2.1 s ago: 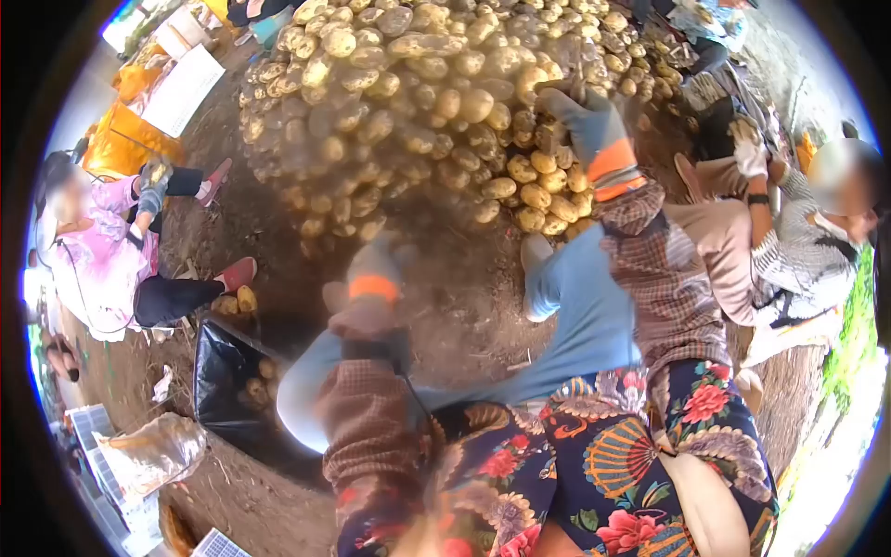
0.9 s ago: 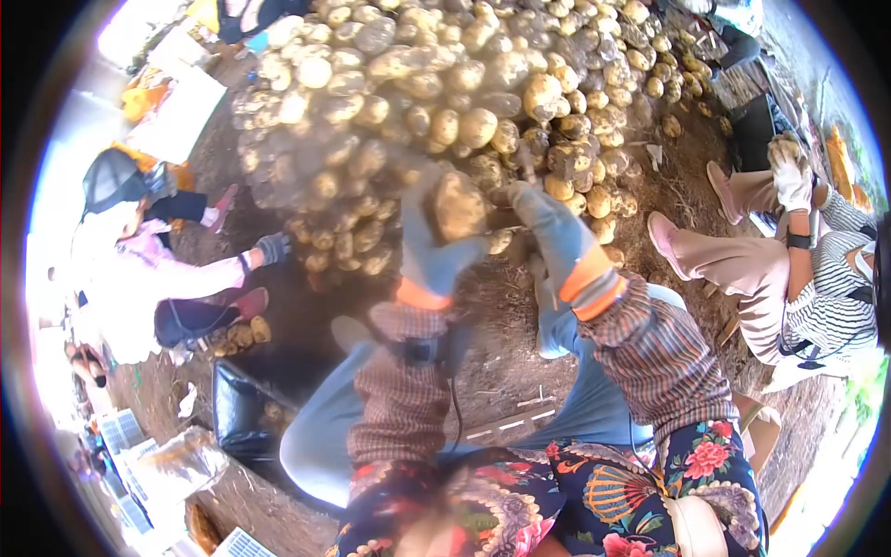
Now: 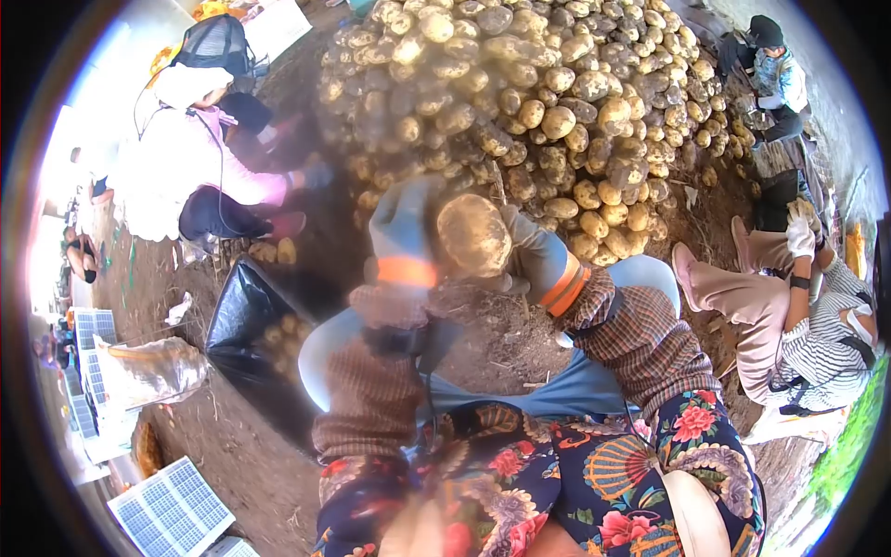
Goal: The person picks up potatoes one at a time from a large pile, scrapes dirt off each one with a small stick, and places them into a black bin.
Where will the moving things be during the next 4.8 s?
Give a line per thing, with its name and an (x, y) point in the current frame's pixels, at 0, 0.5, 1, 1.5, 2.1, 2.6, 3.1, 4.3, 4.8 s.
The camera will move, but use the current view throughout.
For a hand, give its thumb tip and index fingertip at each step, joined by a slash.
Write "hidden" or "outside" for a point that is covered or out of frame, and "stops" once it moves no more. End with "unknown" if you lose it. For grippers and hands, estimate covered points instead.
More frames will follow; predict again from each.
oval yellow potato: (473, 234) (469, 216) (475, 226) (469, 229) (478, 227) (473, 239) (478, 209) (479, 244) (477, 230)
left hand: (427, 183)/(436, 177) (466, 218)/(461, 175) (434, 205)/(431, 189) (421, 205)/(438, 196) (488, 237)/(465, 186) (440, 209)/(451, 194) (455, 224)/(443, 202) (466, 214)/(464, 196) (487, 232)/(474, 192)
right hand: (515, 191)/(463, 212) (505, 199)/(457, 219) (514, 200)/(462, 231) (473, 247)/(457, 218) (509, 200)/(479, 224) (498, 222)/(475, 218) (474, 241)/(470, 208) (489, 240)/(472, 250) (503, 209)/(476, 240)

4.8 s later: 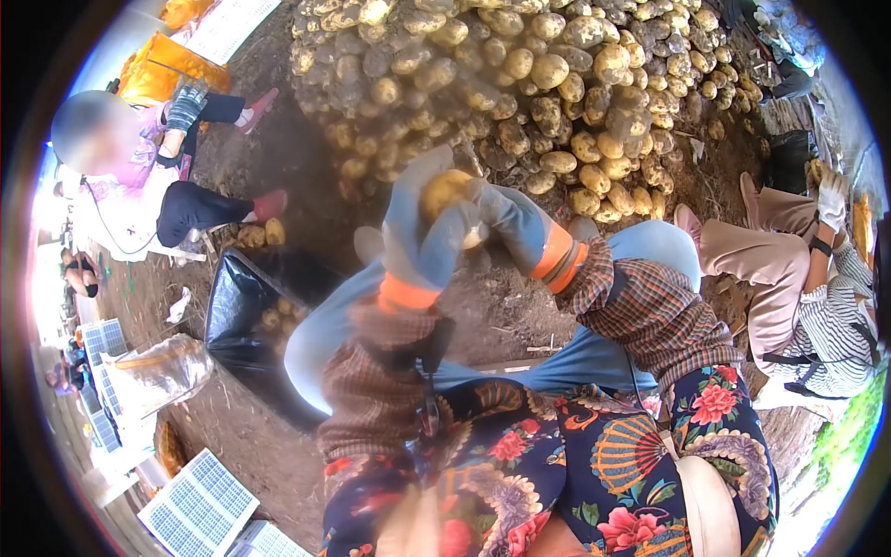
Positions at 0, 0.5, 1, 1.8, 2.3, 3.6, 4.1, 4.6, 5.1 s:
small wooden stick: (471, 164) (470, 162) (468, 160) (543, 181) (583, 194) hidden hidden hidden (521, 134)
oval yellow potato: (452, 203) (464, 208) (456, 210) (230, 341) hidden hidden hidden hidden hidden
long yellow potato: hidden hidden hidden hidden hidden (507, 134) (479, 194) (473, 172) (487, 184)
left hand: (463, 206)/(446, 159) (468, 221)/(449, 158) (404, 176)/(423, 169) (244, 330)/(219, 324) (224, 275)/(222, 272) (499, 111)/(504, 92) (456, 166)/(445, 135) (423, 162)/(418, 139) (496, 212)/(457, 123)
right hand: (481, 177)/(454, 214) (495, 162)/(454, 211) (488, 174)/(443, 216) (526, 131)/(504, 145) (576, 88)/(541, 105) (536, 138)/(531, 120) (463, 240)/(461, 179) (483, 226)/(473, 154) (520, 149)/(479, 173)

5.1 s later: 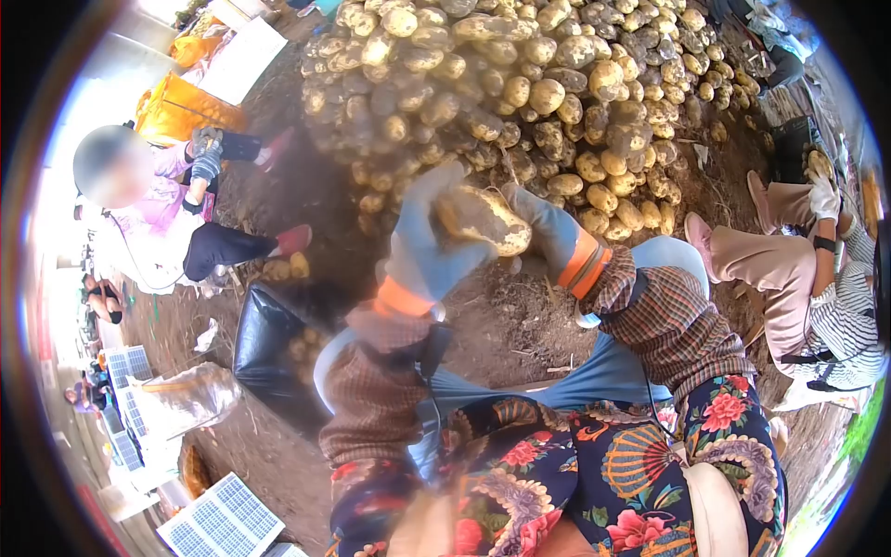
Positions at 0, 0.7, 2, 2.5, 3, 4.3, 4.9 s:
small wooden stick: (510, 170) (518, 170) hidden hidden hidden (560, 163) (566, 160)
long yellow potato: (482, 220) (479, 231) (466, 213) (444, 228) (249, 350) hidden hidden
left hand: (492, 245)/(450, 167) (410, 175)/(411, 165) (474, 211)/(458, 180) (425, 208)/(462, 194) (230, 348)/(240, 336) (441, 203)/(428, 195) (470, 180)/(466, 166)
right hand: (508, 186)/(477, 209) (514, 204)/(476, 206) (496, 186)/(470, 222) (460, 236)/(462, 178) (517, 172)/(505, 176) (539, 179)/(524, 202) (542, 177)/(535, 187)

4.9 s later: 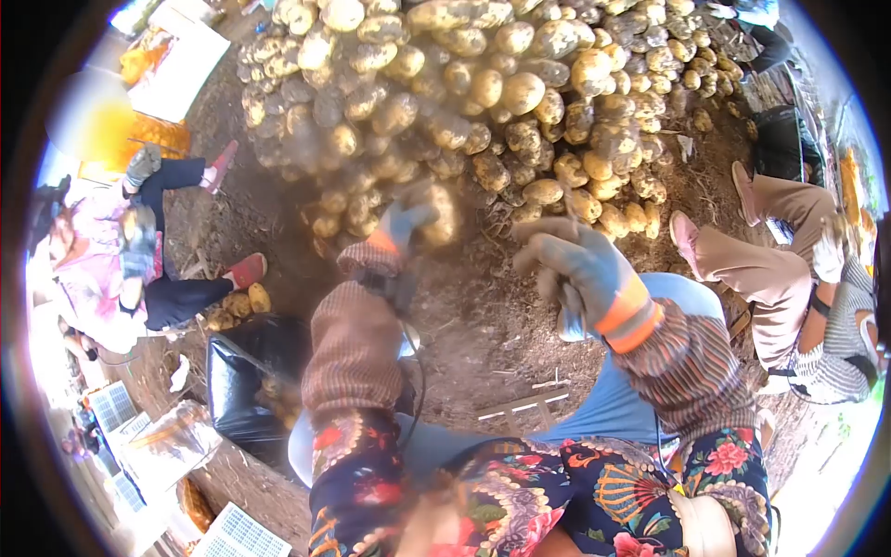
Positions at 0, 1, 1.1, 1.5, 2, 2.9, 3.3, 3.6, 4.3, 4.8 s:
small wooden stick: (569, 206) (535, 261) (530, 268) (509, 300) (506, 289) (472, 316) (448, 305) (467, 273) (506, 208) (489, 249)
large oblong potato: (436, 214) (493, 349) (488, 354) (462, 330) (470, 340) (468, 374) (441, 354) (447, 330) (447, 326) (454, 328)
left hand: (437, 208)/(431, 187) (440, 322)/(435, 249) (451, 332)/(444, 267) (394, 288)/(422, 259) (479, 362)/(431, 266) (435, 373)/(443, 320) (356, 300)/(392, 268) (403, 321)/(454, 307) (380, 302)/(451, 299) (459, 338)/(426, 291)
right hand: (542, 239)/(525, 237) (550, 351)/(466, 339) (538, 361)/(464, 342) (503, 363)/(455, 327) (527, 315)/(461, 327) (505, 332)/(436, 359) (466, 339)/(437, 355) (462, 320)/(449, 259) (478, 236)/(447, 246) (458, 307)/(450, 269)

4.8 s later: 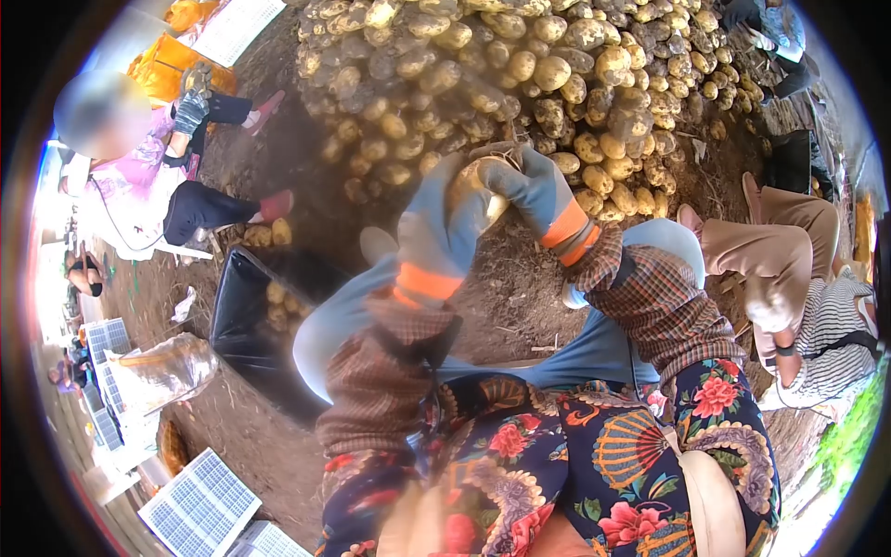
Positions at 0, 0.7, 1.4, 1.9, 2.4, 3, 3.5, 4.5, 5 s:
small wooden stick: (511, 136) (512, 137) (517, 122) (534, 116) (551, 110) (559, 113) (565, 117) hidden hidden
large oblong potato: (476, 194) (473, 190) (469, 189) (235, 290) hidden hidden hidden hidden hidden
smaller oval potato: hidden hidden hidden hidden hidden hidden (504, 134) (495, 220) (488, 231)
left hand: (480, 191)/(458, 161) (440, 175)/(450, 162) (487, 220)/(437, 144) (225, 301)/(229, 286) (233, 218)/(230, 224) (440, 161)/(432, 161) (491, 129)/(497, 94) (462, 187)/(468, 175) (458, 215)/(483, 212)
right hand: (483, 170)/(478, 156) (465, 185)/(476, 153) (495, 163)/(487, 147) (541, 114)/(516, 129) (536, 129)/(510, 153) (561, 139)/(536, 165) (555, 132)/(534, 143) (514, 243)/(505, 194) (475, 268)/(478, 191)

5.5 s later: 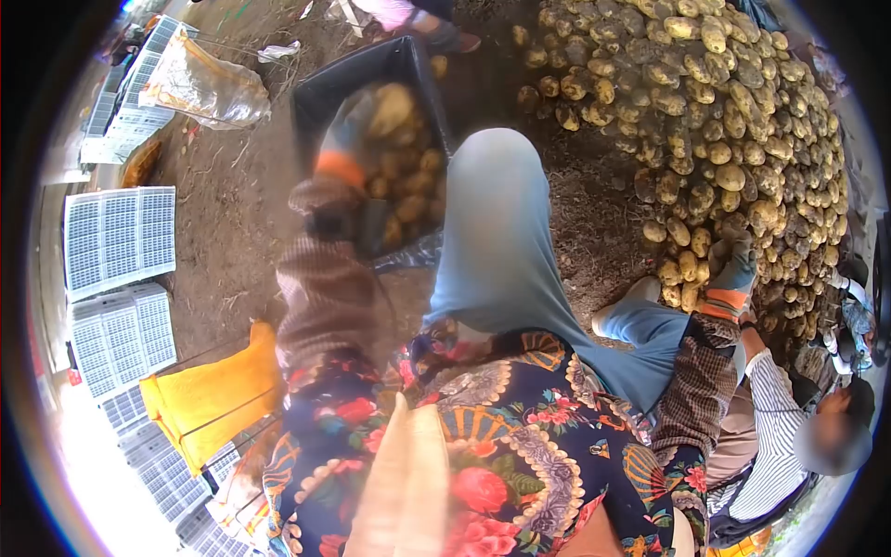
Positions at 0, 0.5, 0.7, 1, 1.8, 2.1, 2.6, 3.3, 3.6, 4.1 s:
small wooden stick: hidden hidden hidden (783, 259) (775, 255) (767, 242) (744, 212) (756, 181) (706, 194) (698, 183)
lumpy muddy potato: hidden hidden hidden hidden (719, 200) (755, 219) (710, 207) (697, 181) (685, 170) (676, 163)
left hand: (375, 93)/(390, 89) (406, 91)/(398, 80) (629, 81)/(622, 78) (670, 181)/(668, 176) (718, 194)/(727, 188) (753, 233)/(760, 190) (707, 160)/(714, 155) (696, 147)/(704, 164) (688, 136)/(693, 153) (674, 127)/(679, 145)
right hand: (737, 236)/(727, 229) (754, 228)/(754, 207) (777, 229)/(759, 228) (782, 245)/(768, 234) (771, 247)/(754, 240) (777, 250)/(749, 212) (741, 233)/(705, 196) (755, 202)/(728, 191) (703, 203)/(697, 208) (708, 196)/(694, 202)

